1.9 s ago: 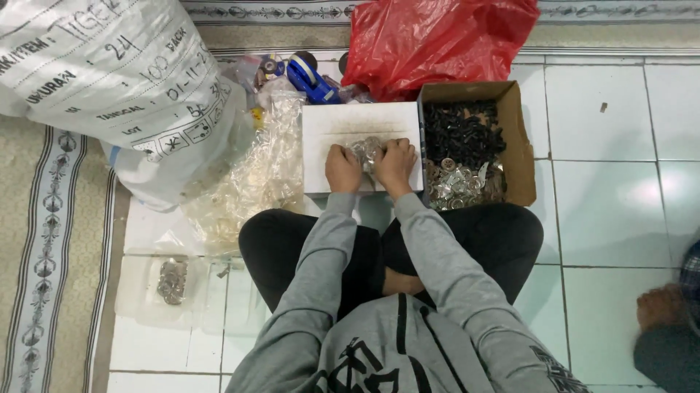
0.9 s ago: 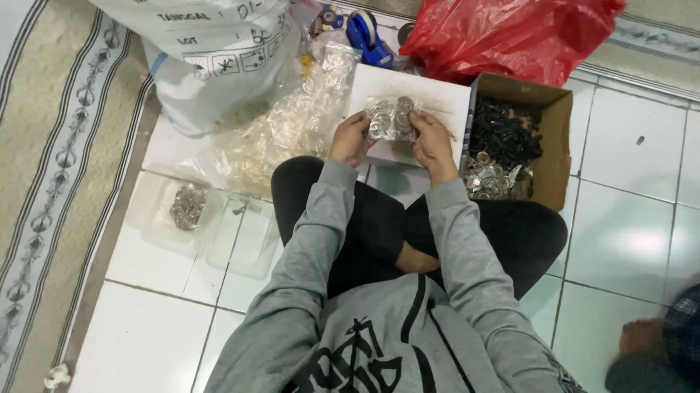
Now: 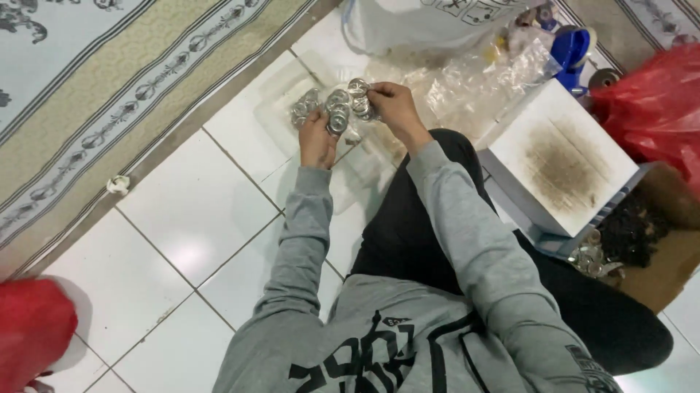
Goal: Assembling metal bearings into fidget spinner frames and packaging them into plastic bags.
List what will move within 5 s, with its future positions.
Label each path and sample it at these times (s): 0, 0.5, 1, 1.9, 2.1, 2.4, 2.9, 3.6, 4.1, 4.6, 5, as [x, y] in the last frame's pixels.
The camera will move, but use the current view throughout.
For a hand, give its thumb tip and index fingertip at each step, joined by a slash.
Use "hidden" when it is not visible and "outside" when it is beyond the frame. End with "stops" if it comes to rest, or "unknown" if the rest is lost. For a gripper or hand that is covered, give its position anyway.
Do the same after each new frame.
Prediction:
clear packet of metal bearings: [348, 105] [311, 88] [304, 109] stops
silver round metal bearing: hidden hidden hidden hidden hidden hidden [587, 185] [579, 172] stops
left hand: [326, 111]/[327, 103] [305, 92]/[293, 79] [409, 80]/[392, 66] [561, 226]/[549, 226] [567, 227]/[559, 232] [611, 237]/[604, 243] [573, 167]/[573, 164] [571, 175]/[591, 165] [580, 237]/[581, 240] [606, 243]/[604, 246] [577, 253]/[575, 253]
right hand: [365, 92]/[364, 88] [361, 70]/[363, 56] [517, 190]/[550, 168] [584, 257]/[584, 248] [589, 261]/[585, 255] [605, 269]/[599, 267] [586, 184]/[585, 176] [600, 186]/[609, 170] [595, 271]/[591, 270] [592, 273]/[586, 273] [603, 285]/[595, 280]

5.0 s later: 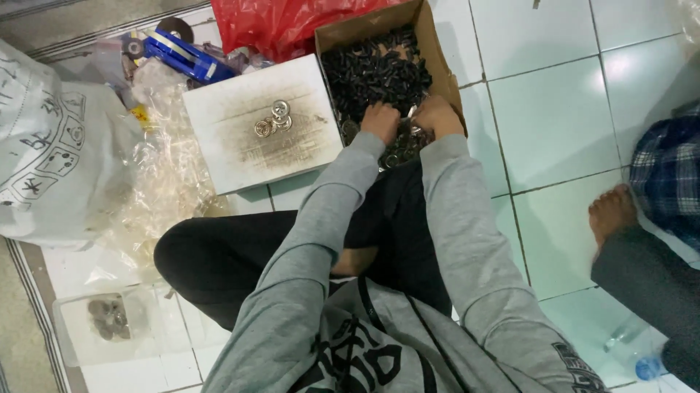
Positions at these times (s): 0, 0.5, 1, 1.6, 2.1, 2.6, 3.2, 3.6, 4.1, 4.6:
bronze-toned round metal bearing: hidden hidden [298, 117] [272, 116] [250, 116] stops
silver round metal bearing: [413, 111] [418, 114] [320, 115] [280, 125] stops
left hand: [391, 122]/[391, 123] [400, 120]/[400, 120] [303, 119]/[302, 106] [253, 128]/[248, 104] [358, 129]/[364, 124] [358, 120]/[357, 127] [370, 108]/[371, 108] [366, 104]/[369, 106] [363, 127]/[360, 131] [362, 114]/[370, 111]
right hand: [424, 127]/[423, 123] [424, 113]/[423, 105] [328, 107]/[326, 99] [291, 111]/[281, 95] [395, 127]/[388, 119] [396, 124]/[400, 127] [394, 113]/[383, 105] [396, 119]/[389, 109] [394, 119]/[395, 114] [358, 149]/[366, 138]

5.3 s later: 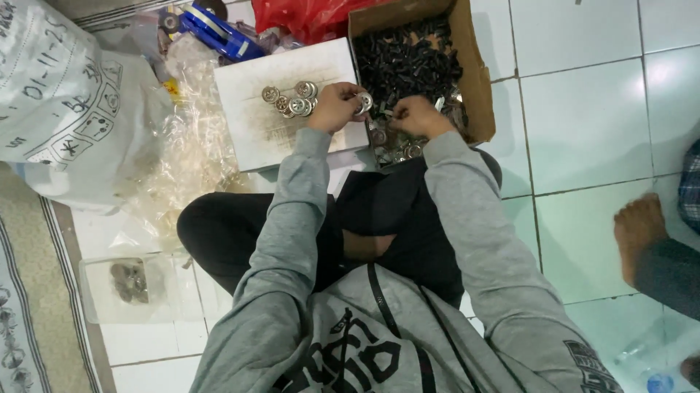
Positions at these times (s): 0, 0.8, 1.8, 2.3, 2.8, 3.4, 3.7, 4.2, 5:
silver round metal bearing: [362, 103] [375, 108] [287, 110] [283, 115] stops
silver round metal bearing: [390, 112] [406, 118] [300, 112] [308, 108] stops
silver round metal bearing: hidden hidden hidden hidden hidden hidden hidden [403, 98] [421, 92]
left hand: [361, 97]/[365, 93] [379, 104]/[381, 99] [296, 126]/[297, 107] [377, 118]/[383, 116] [385, 113]/[384, 120] [383, 127]/[382, 130] [388, 122]/[386, 127] [394, 100]/[403, 93] [389, 124]/[393, 121]
right hand: [392, 123]/[394, 117] [405, 112]/[407, 109] [317, 113]/[303, 105] [403, 121]/[399, 120] [409, 128]/[413, 126] [415, 115]/[419, 110] [420, 113]/[422, 112] [407, 88]/[403, 93] [420, 91]/[425, 92]

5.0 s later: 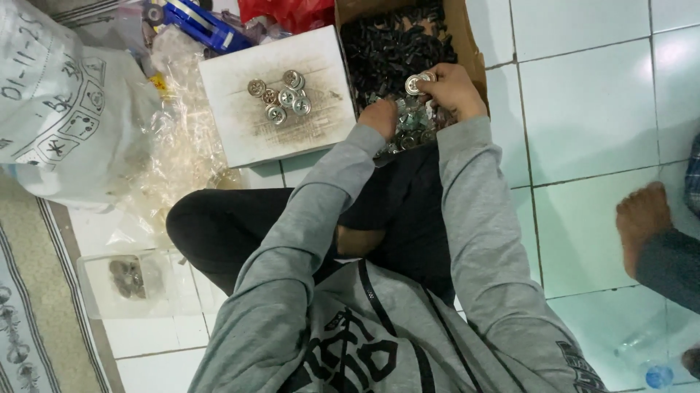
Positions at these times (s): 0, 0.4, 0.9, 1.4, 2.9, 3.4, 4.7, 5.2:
silver round metal bearing: [417, 84] [375, 94] [307, 89] [293, 83] hidden hidden hidden hidden
silver round metal bearing: hidden hidden hidden hidden [404, 107] [383, 93] hidden hidden
silver round metal bearing: hidden hidden hidden hidden [427, 109] [405, 90] hidden hidden
left hand: [386, 117]/[390, 114] [374, 96]/[372, 87] [286, 94]/[292, 76] [290, 97]/[286, 72] [406, 106]/[411, 100] [395, 93]/[395, 83] [281, 103]/[246, 77] [287, 129]/[254, 113]
right hand: [416, 83]/[422, 84] [379, 96]/[384, 91] [313, 96]/[309, 76] [297, 96]/[305, 96] [426, 113]/[431, 105] [402, 90]/[407, 88] [300, 130]/[303, 85] [314, 174]/[312, 134]

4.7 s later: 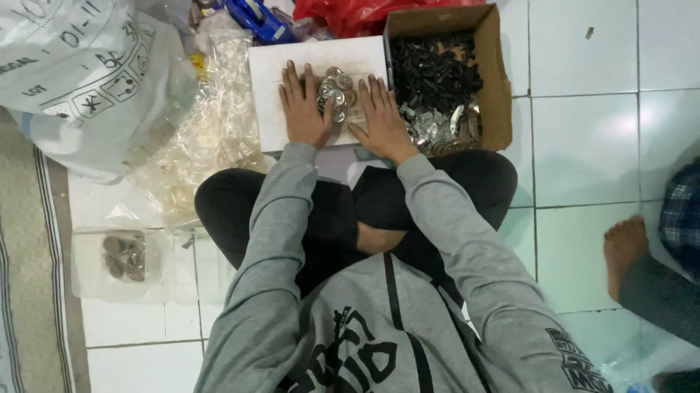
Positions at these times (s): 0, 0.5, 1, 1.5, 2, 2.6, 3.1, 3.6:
empty clear plastic bag: hidden hidden hidden hidden hidden [214, 152] [207, 159] [351, 141]
left hand: [334, 95]/[307, 64] [330, 122]/[300, 102] [344, 151]/[321, 127] [328, 155]/[321, 127] [329, 151]/[320, 132] [207, 149]/[214, 146] [205, 142]/[221, 154] [321, 152]/[327, 137]
right hand: [348, 123]/[360, 81] [350, 169]/[357, 129] [360, 180]/[357, 144] [356, 173]/[356, 140] [344, 156]/[343, 122] [348, 159]/[344, 117] [329, 154]/[330, 127] [365, 134]/[365, 124]

